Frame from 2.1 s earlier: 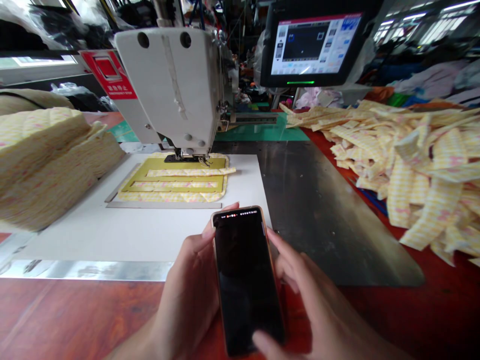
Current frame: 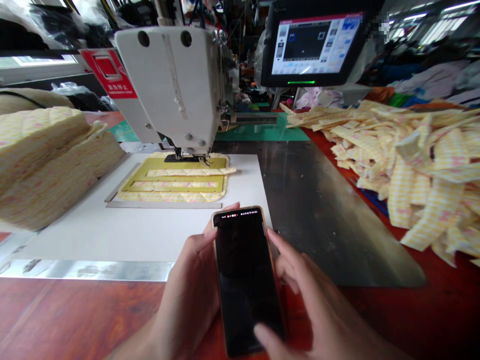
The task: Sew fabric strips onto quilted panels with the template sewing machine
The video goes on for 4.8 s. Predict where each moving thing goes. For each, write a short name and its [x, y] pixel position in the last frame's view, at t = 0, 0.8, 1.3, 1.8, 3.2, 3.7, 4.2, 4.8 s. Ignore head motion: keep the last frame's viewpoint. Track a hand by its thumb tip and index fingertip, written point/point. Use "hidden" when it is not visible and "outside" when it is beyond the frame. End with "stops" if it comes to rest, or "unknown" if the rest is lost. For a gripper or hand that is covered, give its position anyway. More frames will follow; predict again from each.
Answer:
right hand: [271, 320]/[271, 233] [271, 321]/[273, 235] [270, 323]/[273, 233] [269, 329]/[272, 236] [265, 324]/[268, 234] [267, 328]/[269, 238] [266, 323]/[267, 234] [279, 316]/[267, 233]

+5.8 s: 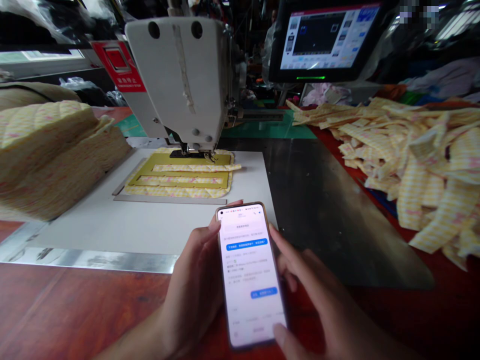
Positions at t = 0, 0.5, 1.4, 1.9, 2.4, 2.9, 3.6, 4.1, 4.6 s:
smartphone: [251, 275] [251, 276] [259, 339] outside outside outside outside outside hidden
left hand: [226, 219]/[258, 215] [226, 220]/[259, 219] [170, 295]/[197, 258] [202, 328]/[219, 275] [201, 330]/[222, 287] [202, 326]/[222, 287] [206, 329]/[218, 291] [204, 326]/[216, 295] [180, 204]/[190, 203]
right hand: [284, 311]/[273, 228] [281, 320]/[271, 232] outside/[254, 281] outside/[236, 305] outside/[235, 306] outside/[234, 309] outside/[237, 313] outside/[236, 307] [253, 234]/[242, 221]

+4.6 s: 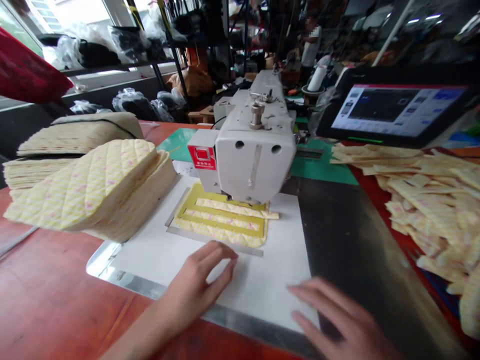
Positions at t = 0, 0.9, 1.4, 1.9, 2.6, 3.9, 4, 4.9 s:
yellow fabric strip: [237, 209] [234, 209] [231, 212] [224, 207] [226, 208] [216, 202] stops
left hand: [233, 268]/[241, 267] [262, 247]/[256, 233] [248, 239]/[256, 235] [261, 228]/[260, 225] [262, 228]/[262, 229] [242, 217]/[253, 216] [242, 217]/[253, 215] [238, 221]/[250, 214]
right hand: [298, 313]/[287, 295] [265, 241]/[253, 232] [256, 237]/[251, 227] [262, 228]/[256, 226] [260, 229]/[256, 222] [264, 223]/[262, 221] [263, 223]/[262, 222] [261, 224]/[247, 216]

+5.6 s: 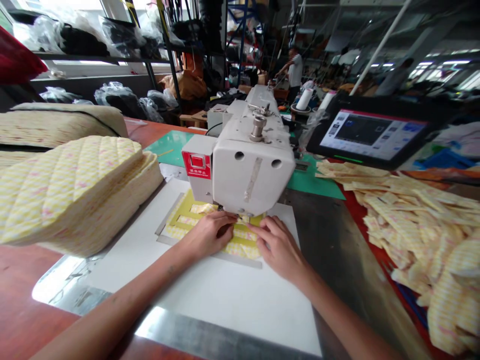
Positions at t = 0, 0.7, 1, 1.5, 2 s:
yellow fabric strip: [211, 209] [208, 213] [213, 214] [221, 217] [221, 217]
left hand: [232, 227]/[241, 224] [223, 231]/[233, 229] [231, 233]/[240, 230] [206, 275]/[211, 256] [217, 323]/[221, 318]
right hand: [260, 235]/[245, 225] [252, 239]/[239, 235] [259, 240]/[246, 238] [264, 239]/[259, 235] [337, 264]/[336, 268]

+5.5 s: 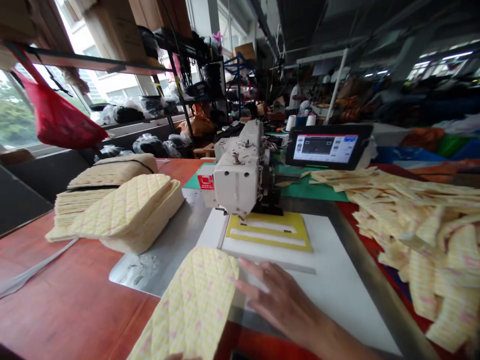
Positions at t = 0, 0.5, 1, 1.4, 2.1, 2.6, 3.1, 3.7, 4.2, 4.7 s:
yellow quilted panel: hidden [231, 301] [259, 271] [265, 239] stops
yellow fabric strip: hidden hidden hidden hidden hidden hidden hidden [314, 244] [274, 308] [277, 316]
right hand: [251, 287]/[238, 284] [282, 295]/[264, 295] [326, 307]/[303, 298] [318, 263]/[303, 256] [313, 270]/[300, 258] [312, 266]/[304, 264] [423, 239]/[416, 234] [315, 207]/[316, 210] [273, 266]/[275, 266] [275, 260]/[276, 263]

